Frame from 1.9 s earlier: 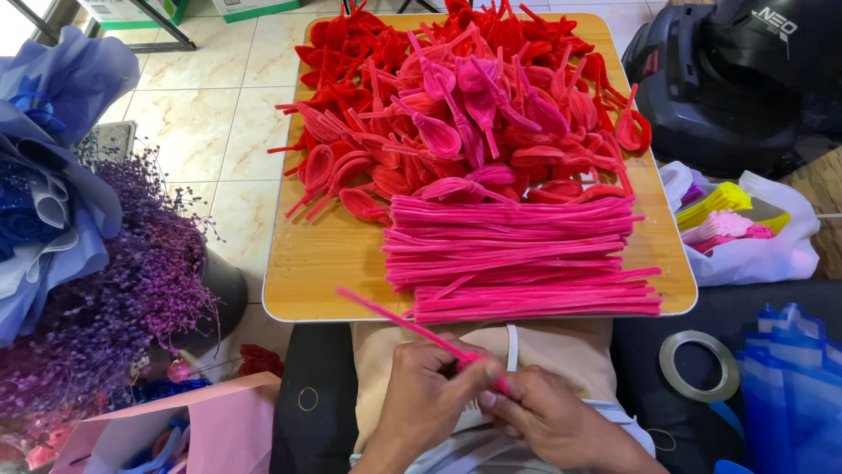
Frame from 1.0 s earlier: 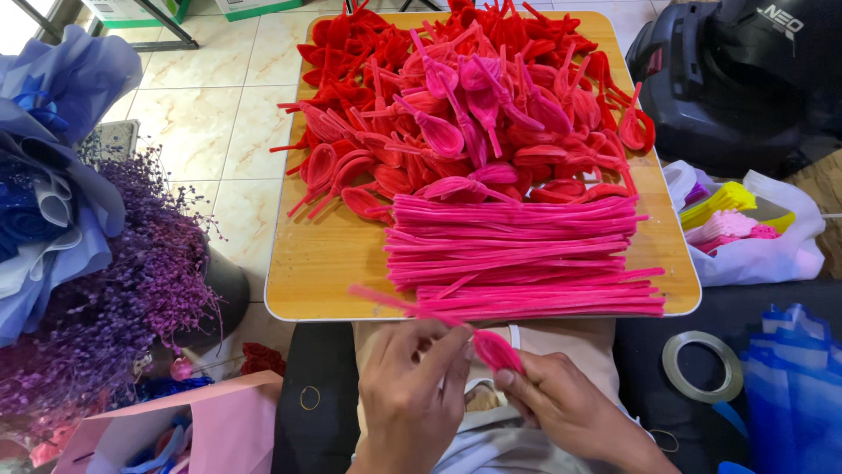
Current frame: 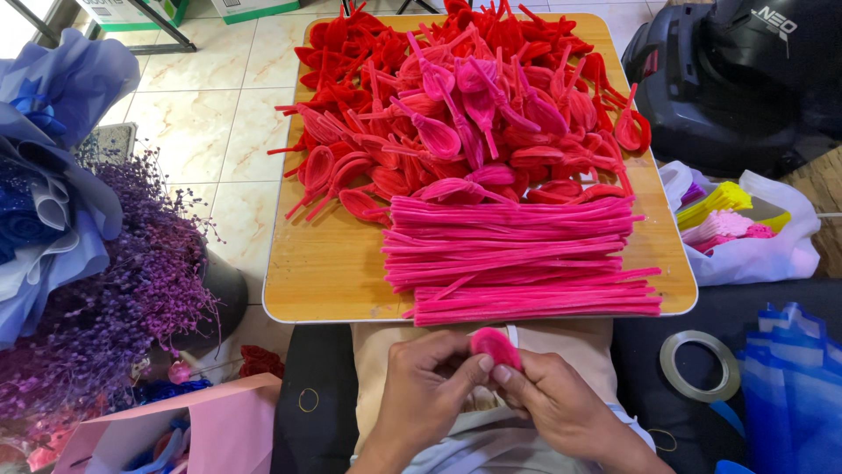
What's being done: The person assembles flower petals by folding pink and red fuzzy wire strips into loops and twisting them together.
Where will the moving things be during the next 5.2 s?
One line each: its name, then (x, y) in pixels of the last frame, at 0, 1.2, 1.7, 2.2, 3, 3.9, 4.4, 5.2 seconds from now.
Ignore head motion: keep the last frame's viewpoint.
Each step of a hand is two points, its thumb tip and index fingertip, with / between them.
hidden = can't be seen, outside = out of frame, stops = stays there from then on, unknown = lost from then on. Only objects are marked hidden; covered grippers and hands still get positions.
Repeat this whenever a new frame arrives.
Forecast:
pink fuzzy wire petal: (496, 352) (495, 393) (499, 392) (493, 389) (476, 375) (472, 369) (503, 376) (499, 365)
left hand: (492, 359)/(489, 352) (490, 389)/(486, 404) (500, 396)/(498, 410) (496, 386)/(479, 407) (496, 373)/(499, 384) (487, 368)/(494, 367) (494, 386)/(492, 388) (488, 375)/(491, 368)
right hand: (494, 373)/(494, 395) (495, 399)/(528, 410) (500, 397)/(512, 407) (511, 382)/(494, 381) (501, 380)/(498, 375) (501, 375)/(503, 377) (515, 375)/(519, 375) (506, 364)/(519, 371)

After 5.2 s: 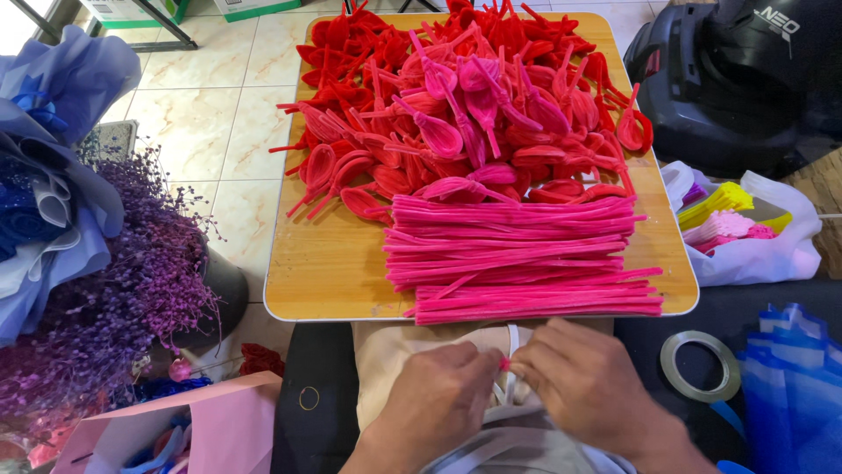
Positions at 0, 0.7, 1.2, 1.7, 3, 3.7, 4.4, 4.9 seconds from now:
pink fuzzy wire petal: (501, 365) (507, 362) (471, 365) (471, 365) (480, 355) (490, 339) (499, 329) (509, 344)
left hand: (489, 375)/(493, 367) (492, 364)/(507, 347) (486, 365)/(494, 363) (491, 366)/(498, 367) (489, 347)/(492, 347) (491, 341)/(493, 340) (500, 357)/(503, 357) (482, 371)/(470, 393)
right hand: (509, 364)/(521, 371) (509, 366)/(525, 378) (506, 378)/(501, 360) (512, 363)/(507, 344) (480, 372)/(482, 398) (493, 362)/(500, 378) (500, 347)/(495, 340) (488, 341)/(490, 348)

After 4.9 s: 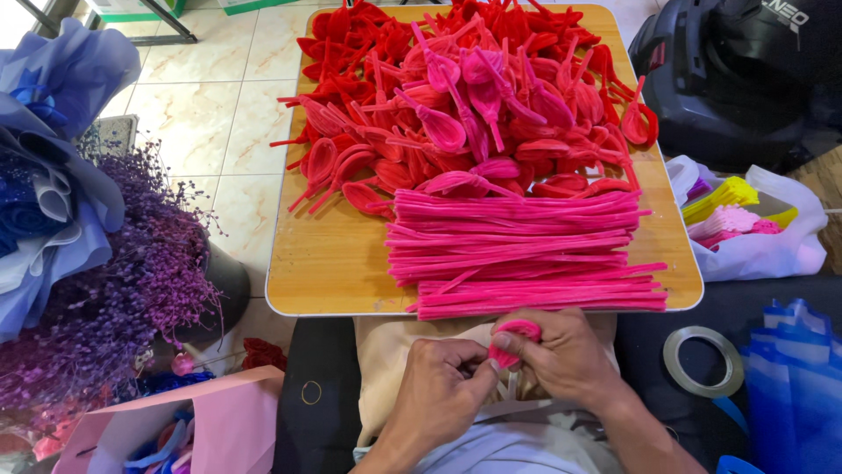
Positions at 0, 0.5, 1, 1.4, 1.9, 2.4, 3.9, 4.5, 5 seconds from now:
pink fuzzy wire petal: (513, 340) (500, 347) (500, 378) (505, 387) (505, 389) (484, 343) (556, 243) hidden hidden
left hand: (486, 367)/(473, 389) (478, 375)/(481, 389) (512, 361)/(512, 392) (517, 363)/(520, 391) (517, 362)/(512, 394) (493, 339)/(494, 327) (482, 331)/(483, 339) stops
right hand: (492, 337)/(494, 344) (540, 309)/(521, 299) (514, 366)/(483, 343) (521, 365)/(498, 350) (519, 359)/(498, 351) (484, 353)/(489, 375) (560, 250)/(578, 267) (526, 255)/(523, 247) (519, 256)/(516, 252)

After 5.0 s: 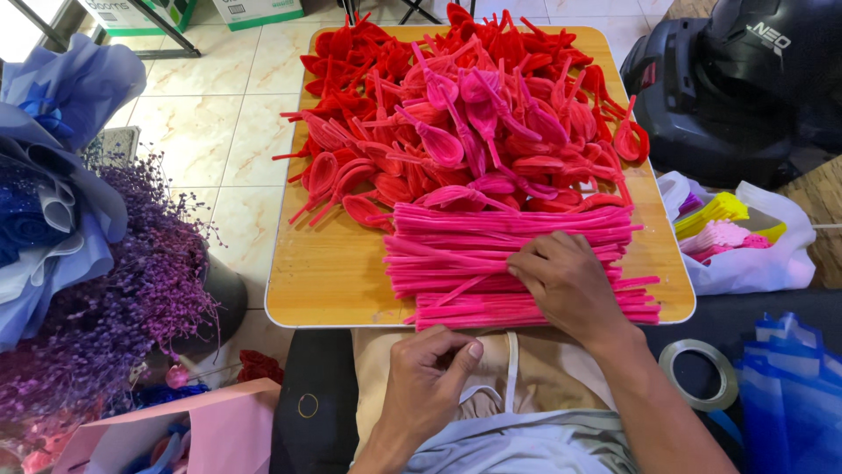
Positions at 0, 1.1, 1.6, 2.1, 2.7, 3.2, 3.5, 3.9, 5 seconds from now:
pink fuzzy wire strip: hidden (498, 405) (493, 411) (471, 372) (457, 362) (458, 349) (481, 368) (491, 371) (475, 364)
left hand: (480, 344)/(481, 351) (464, 341)/(470, 331) (492, 358)/(495, 346) (455, 338)/(464, 339) (438, 335)/(450, 334) (458, 338)/(463, 335) (500, 375)/(486, 395) (494, 387)/(493, 403) (469, 350)/(483, 331)
right hand: (514, 270)/(511, 265) (521, 370)/(520, 346) (495, 385)/(490, 370) (506, 375)/(467, 393) (497, 397)/(470, 409) (493, 398)/(490, 399) (493, 378)/(480, 358) (495, 347)/(498, 353) (483, 380)/(482, 402)

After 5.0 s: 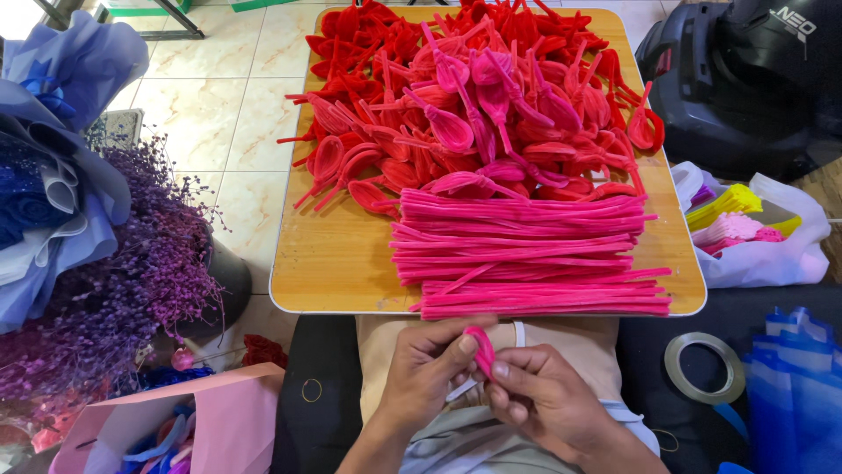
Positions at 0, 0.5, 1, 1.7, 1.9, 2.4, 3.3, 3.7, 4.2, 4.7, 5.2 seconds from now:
pink fuzzy wire strip: (482, 352) (473, 336) (466, 349) (403, 310) (421, 326) (359, 314) (445, 353) (451, 360) (414, 344) (401, 340) (454, 364)
pink fuzzy wire strip: hidden hidden hidden hidden (505, 258) (440, 329) (497, 395) (501, 402) (474, 356) (458, 346) (481, 350)
left hand: (476, 337)/(490, 319) (493, 339)/(484, 350) (447, 314)/(456, 311) (421, 302)/(432, 307) (450, 311)/(456, 315) (374, 290)/(393, 287) (488, 337)/(489, 365) (498, 344)/(499, 358) (453, 322)/(463, 324) (437, 316)/(449, 319) (500, 363)/(499, 373)
right hand: (489, 368)/(487, 389) (485, 365)/(479, 362) (474, 372)/(488, 408) (527, 258)/(524, 253) (528, 268)/(522, 259) (513, 381)/(506, 374) (505, 366)/(501, 343) (503, 373)/(492, 354) (506, 373)/(475, 399) (498, 390)/(488, 403) (507, 367)/(490, 348)

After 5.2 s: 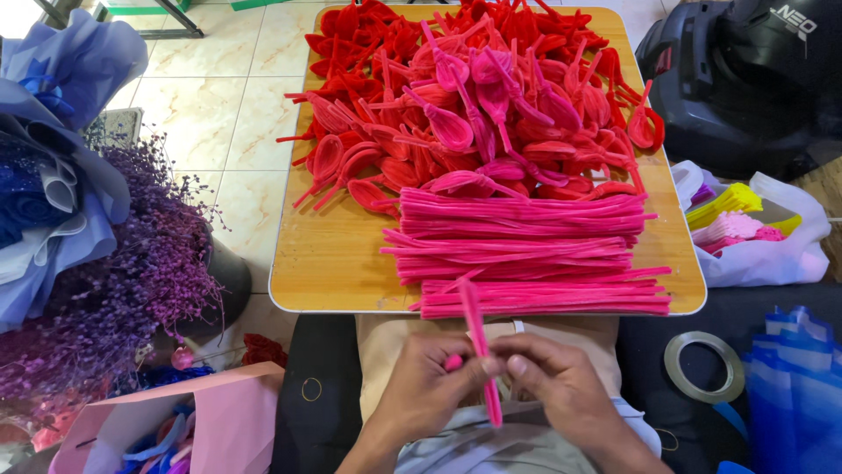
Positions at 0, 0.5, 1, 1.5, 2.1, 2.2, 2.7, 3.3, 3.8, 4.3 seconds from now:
pink fuzzy wire strip: (453, 363) (451, 364) (433, 351) (435, 352) (447, 353) (457, 350) (478, 361) (455, 360) (458, 362) (445, 348)
pink fuzzy wire strip: (480, 350) (491, 353) (484, 360) (486, 360) (508, 339) (507, 342) (491, 359) (478, 344) (481, 347) (467, 335)
pink fuzzy wire strip: hidden hidden hidden hidden hidden hidden hidden hidden (502, 267) (437, 380)
left hand: (499, 363)/(498, 373) (496, 363)/(497, 373) (475, 335)/(482, 345) (477, 340)/(487, 331) (449, 336)/(465, 319) (462, 331)/(464, 315) (472, 335)/(479, 318) (452, 324)/(455, 304) (455, 327)/(456, 314) (434, 318)/(427, 304)
right hand: (506, 366)/(489, 348) (517, 337)/(519, 338) (489, 359)/(492, 370) (490, 364)/(479, 383) (514, 344)/(508, 348) (514, 346)/(505, 347) (493, 355)/(489, 361) (502, 306)/(501, 295) (525, 244)/(523, 244) (507, 381)/(500, 382)

